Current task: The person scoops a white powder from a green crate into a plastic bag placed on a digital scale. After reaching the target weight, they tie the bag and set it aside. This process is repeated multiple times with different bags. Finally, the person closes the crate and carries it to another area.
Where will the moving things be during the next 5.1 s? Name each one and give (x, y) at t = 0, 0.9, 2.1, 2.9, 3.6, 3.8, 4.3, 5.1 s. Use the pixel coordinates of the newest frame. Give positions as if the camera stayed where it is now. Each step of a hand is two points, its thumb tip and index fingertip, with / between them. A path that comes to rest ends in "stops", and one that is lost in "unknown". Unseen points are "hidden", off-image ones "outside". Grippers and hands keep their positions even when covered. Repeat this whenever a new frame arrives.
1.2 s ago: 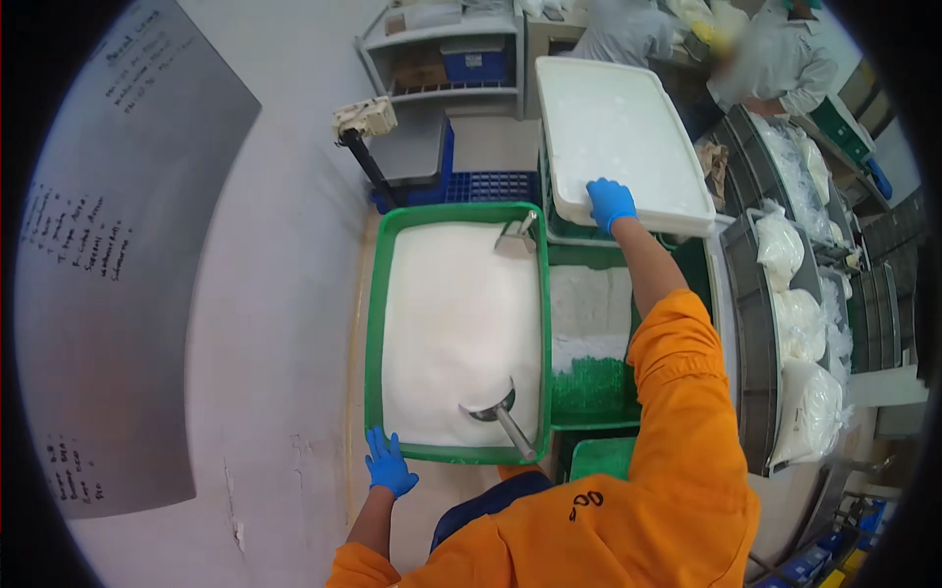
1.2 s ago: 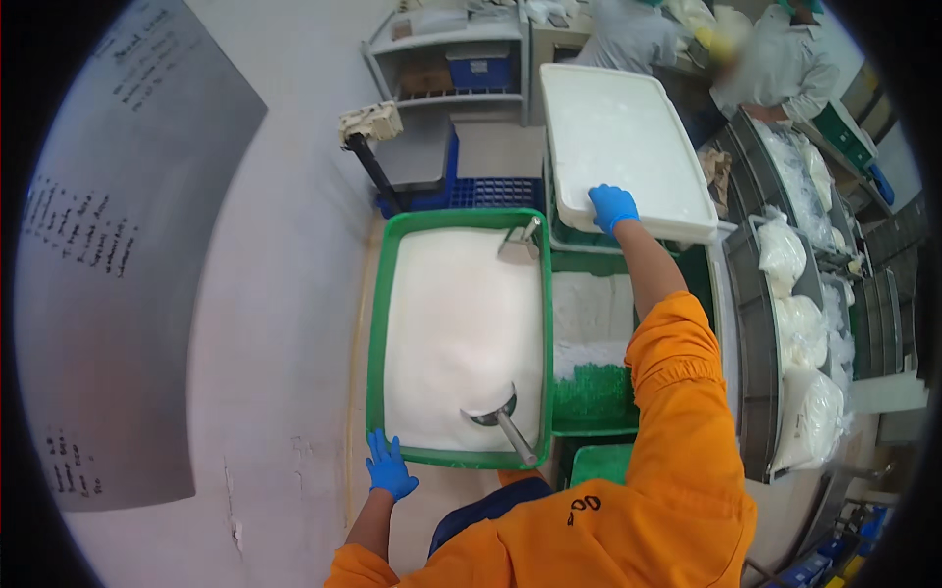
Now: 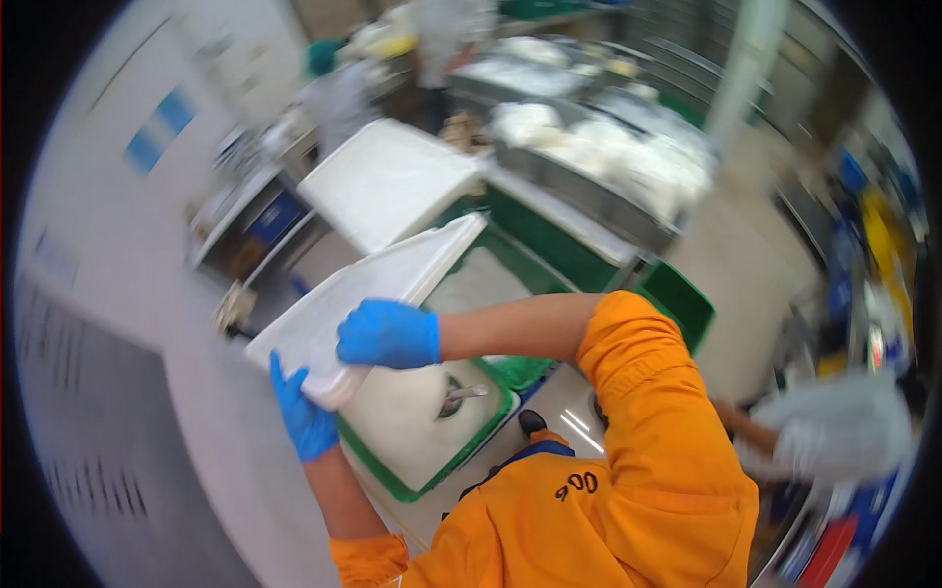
white plastic crate lid: (371, 298) (704, 298) (662, 323) (722, 292) (795, 209) (801, 181) (792, 129) (766, 79)
green plastic crate: (673, 301) hidden hidden (725, 324) (806, 223) (817, 195) (807, 138) (779, 87)
left hand: (302, 371)/(280, 345) (668, 349)/(663, 268) (596, 341)/(577, 337) (678, 296)/(674, 295) (762, 193)/(758, 195) (771, 171)/(767, 171) (767, 120)/(763, 120) (748, 71)/(746, 71)
right hand: (361, 354)/(358, 353) (687, 424)/(683, 413) (657, 404)/(663, 416) (748, 359)/(744, 358) (823, 268)/(822, 267) (834, 227)/(832, 226) (826, 156)/(824, 157) (794, 99)/(792, 100)

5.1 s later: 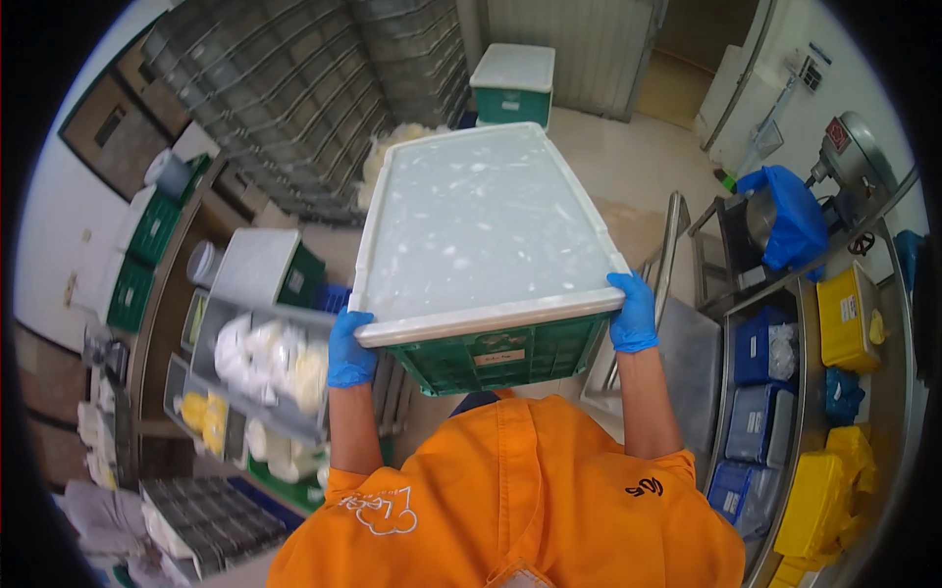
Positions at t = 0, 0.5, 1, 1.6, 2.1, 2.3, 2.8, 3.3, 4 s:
white plastic crate lid: (478, 220) (522, 80) (510, 45) (516, 36) (525, 25) (525, 25) (525, 25) hidden hidden
green plastic crate: (497, 354) (527, 108) (511, 56) (555, 33) (577, 23) (577, 23) (577, 23) hidden hidden
left hand: (364, 315)/(363, 304) (436, 103)/(435, 100) (442, 57)/(445, 58) (458, 45)/(455, 49) (560, 28)/(561, 26) (602, 63)/(602, 63) (625, 122)/(622, 127) (773, 107)/(775, 111) (768, 36)/(776, 44)
right hand: (614, 277)/(610, 261) (599, 117)/(600, 115) (551, 54)/(558, 55) (541, 49)/(551, 51) (588, 69)/(586, 75) (637, 92)/(635, 97) (659, 211)/(658, 215) (730, 183)/(728, 185) (772, 147)/(770, 151)

